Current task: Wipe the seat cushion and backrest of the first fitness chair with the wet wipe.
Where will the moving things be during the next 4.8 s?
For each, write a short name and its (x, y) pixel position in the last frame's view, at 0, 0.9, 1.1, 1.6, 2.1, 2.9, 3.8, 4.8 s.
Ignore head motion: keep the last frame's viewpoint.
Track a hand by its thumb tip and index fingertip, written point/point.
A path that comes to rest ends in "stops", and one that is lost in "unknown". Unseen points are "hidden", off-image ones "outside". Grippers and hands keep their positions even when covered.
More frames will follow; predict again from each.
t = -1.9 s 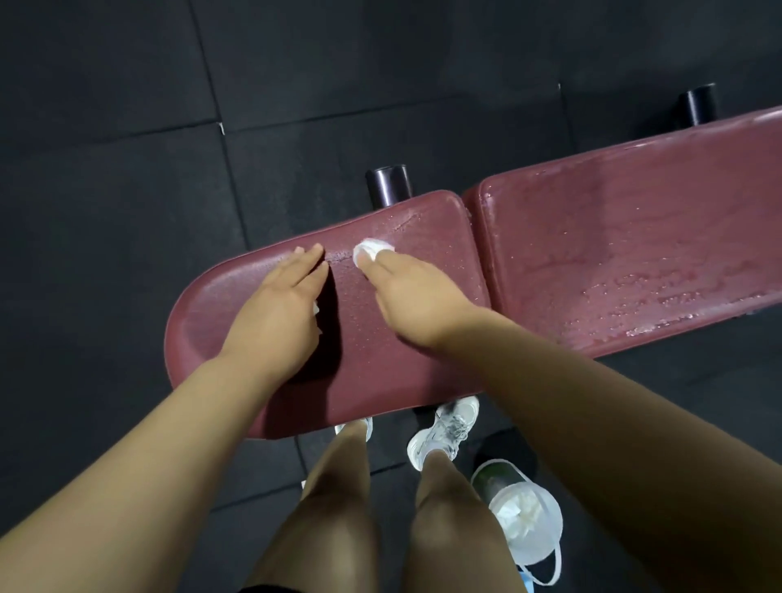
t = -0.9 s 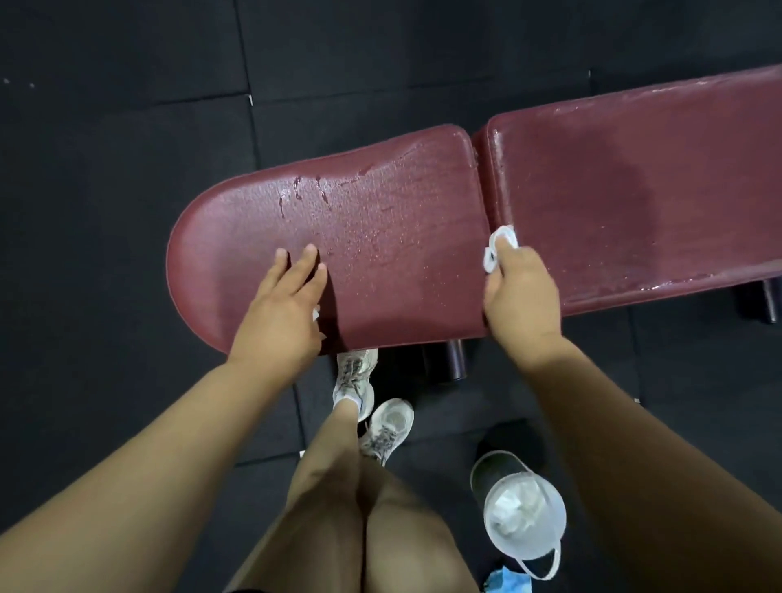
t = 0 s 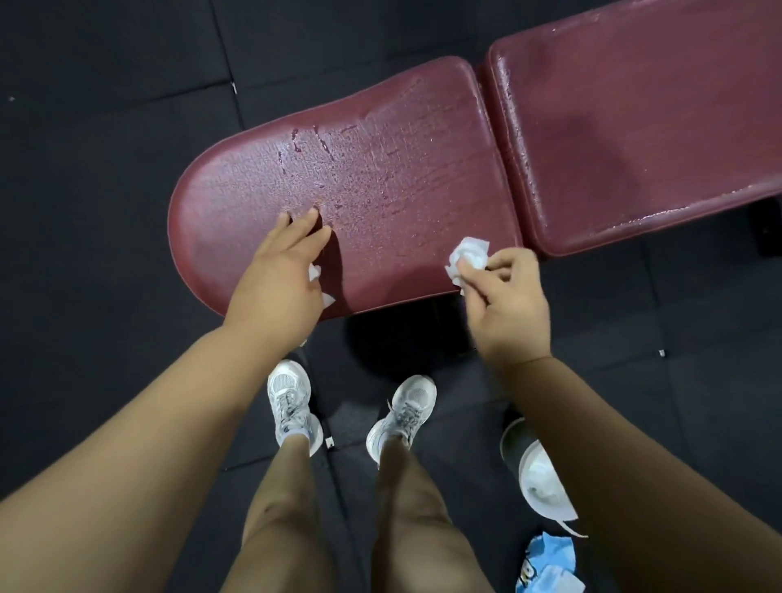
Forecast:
white wet wipe: (468, 258) (266, 265) (411, 168) (418, 102) (368, 82) (140, 212) (289, 256) (413, 71)
crumpled white wipe: (319, 282) (200, 252) (200, 251) (177, 225) (178, 218) (119, 291) (146, 232) (267, 137)
left hand: (316, 278)/(320, 217) (200, 250)/(218, 194) (196, 248)/(217, 189) (184, 221)/(192, 176) (165, 213)/(190, 175) (114, 296)/(134, 254) (164, 220)/(170, 210) (290, 128)/(276, 105)
right hand: (465, 270)/(465, 258) (252, 290)/(256, 285) (398, 196)/(396, 179) (412, 133)/(410, 111) (370, 101)/(358, 98) (122, 235)/(158, 241) (287, 261)/(287, 251) (426, 63)/(422, 70)

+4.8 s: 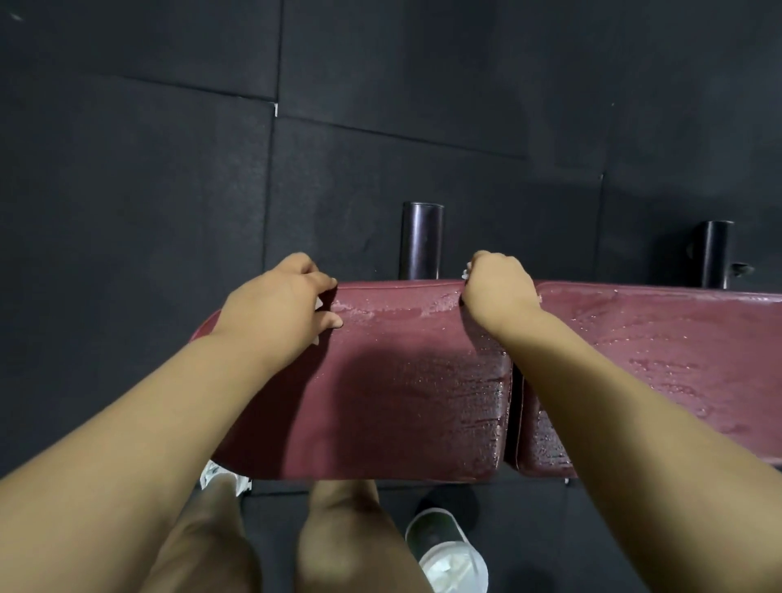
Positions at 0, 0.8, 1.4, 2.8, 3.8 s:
white wet wipe: (467, 271) (319, 277) hidden (419, 497) (447, 485)
crumpled white wipe: (319, 304) (177, 365) (40, 437) (255, 484) (278, 461)
left hand: (344, 311)/(336, 270) (192, 350)/(201, 329) (39, 427)/(63, 406) (271, 485)/(283, 440) (296, 465)/(289, 443)
right hand: (482, 276)/(475, 271) (333, 280)/(332, 276) (159, 391)/(174, 378) (425, 498)/(426, 483) (445, 484)/(463, 490)

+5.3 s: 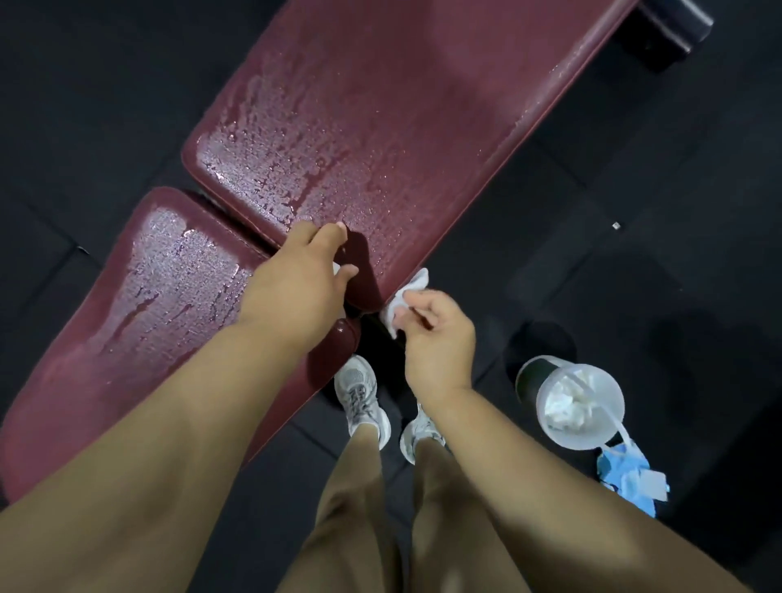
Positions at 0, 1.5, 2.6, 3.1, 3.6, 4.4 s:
white wet wipe: (403, 301) (575, 94) outside outside outside outside
crumpled white wipe: (336, 268) (450, 104) outside outside outside outside
left hand: (353, 259)/(341, 225) (465, 100)/(450, 102) outside outside outside outside
right hand: (401, 306)/(402, 290) (577, 104)/(585, 90) outside outside outside outside

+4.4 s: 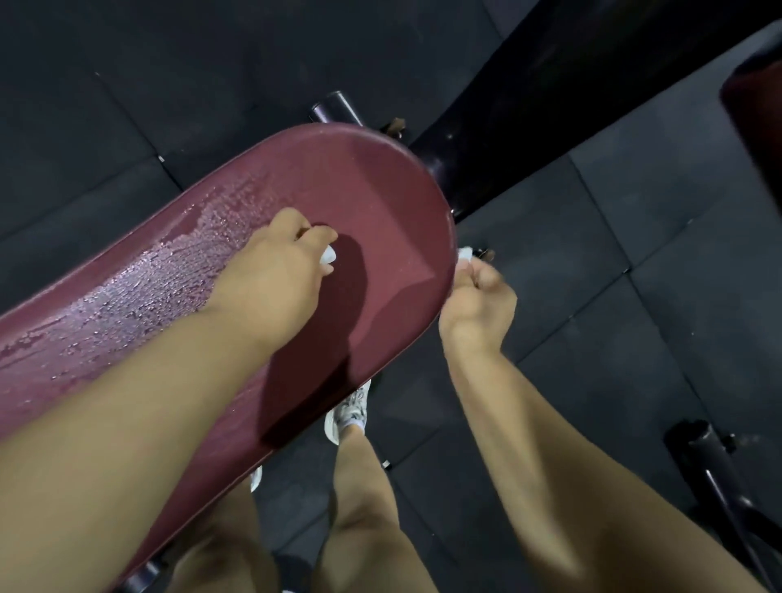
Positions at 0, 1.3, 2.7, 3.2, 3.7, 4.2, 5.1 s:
white wet wipe: (464, 254) (158, 210) outside outside outside outside outside
crumpled white wipe: (328, 256) (95, 323) outside outside outside outside outside
left hand: (324, 256)/(327, 226) (80, 321)/(77, 311) outside outside outside outside outside
right hand: (472, 251)/(445, 271) (154, 196)/(154, 209) outside outside outside outside outside

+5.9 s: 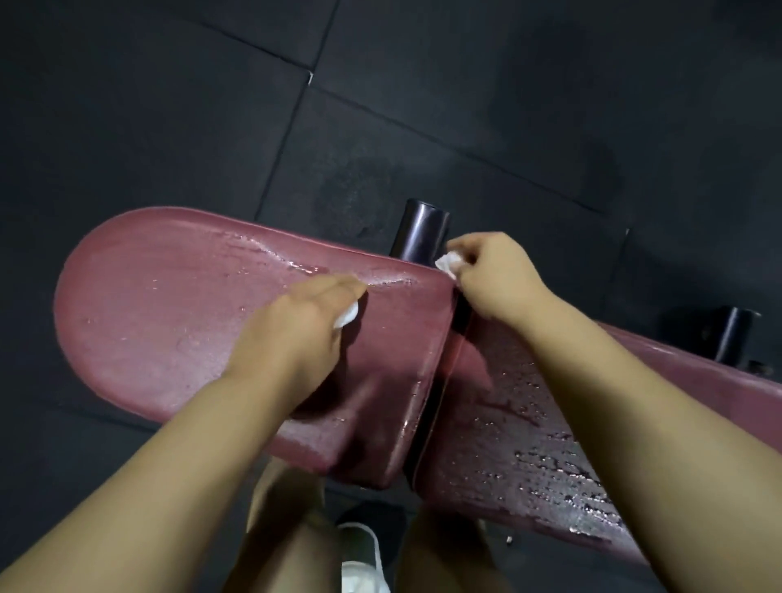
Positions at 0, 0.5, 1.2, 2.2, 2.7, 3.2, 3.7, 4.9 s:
white wet wipe: (450, 263) (287, 227) (192, 206) (67, 300) (399, 452) outside outside outside
crumpled white wipe: (347, 314) (177, 305) (86, 330) hidden hidden hidden hidden outside
left hand: (326, 317)/(360, 281) (159, 313)/(190, 262) (98, 313)/(108, 329) outside (30, 318)/(58, 312) (750, 531)/(683, 495) outside outside
right hand: (448, 257)/(442, 251) (280, 226)/(275, 223) (176, 195)/(204, 214) (60, 279)/(44, 299) (339, 310)/(327, 293) outside outside outside

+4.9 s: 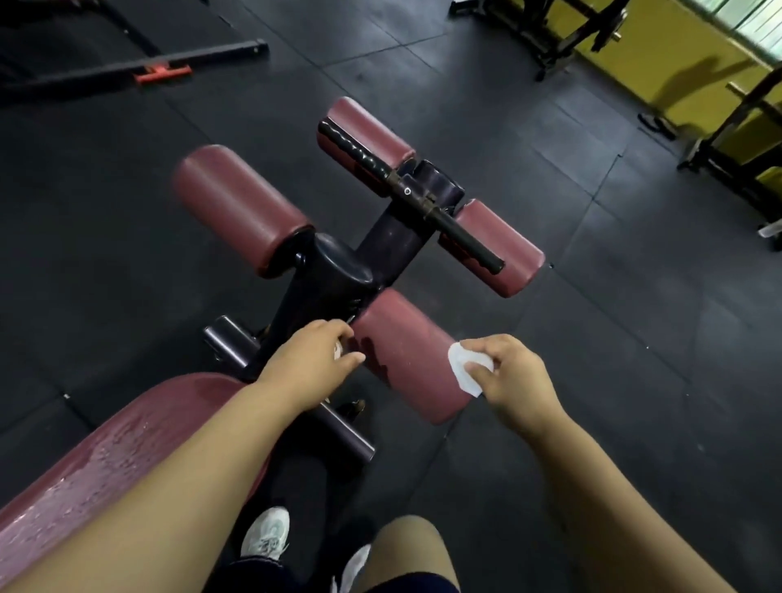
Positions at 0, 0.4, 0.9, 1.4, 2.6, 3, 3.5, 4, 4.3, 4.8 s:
white wet wipe: (468, 366) (440, 304) (411, 285) (446, 345) (456, 382) (411, 331) (389, 299) (377, 289) (450, 367) (433, 340)
crumpled white wipe: (337, 350) (364, 320) (366, 327) (365, 356) (426, 431) (431, 425) (436, 411) (433, 410) (421, 429) (432, 414)
left hand: (364, 350)/(354, 328) (409, 311)/(368, 300) (405, 316)/(374, 305) (386, 334)/(352, 320) (394, 369)/(366, 360) (398, 365)/(369, 358) (405, 353)/(377, 345) (402, 356)/(375, 342) (389, 367)/(366, 357) (400, 356)/(372, 347)
right hand: (473, 359)/(457, 342) (441, 299)/(429, 290) (415, 281)/(409, 282) (459, 351)/(447, 352) (463, 369)/(451, 368) (422, 329)/(415, 326) (399, 300)/(398, 305) (389, 289)/(371, 282) (456, 368)/(443, 367) (430, 339)/(427, 342)

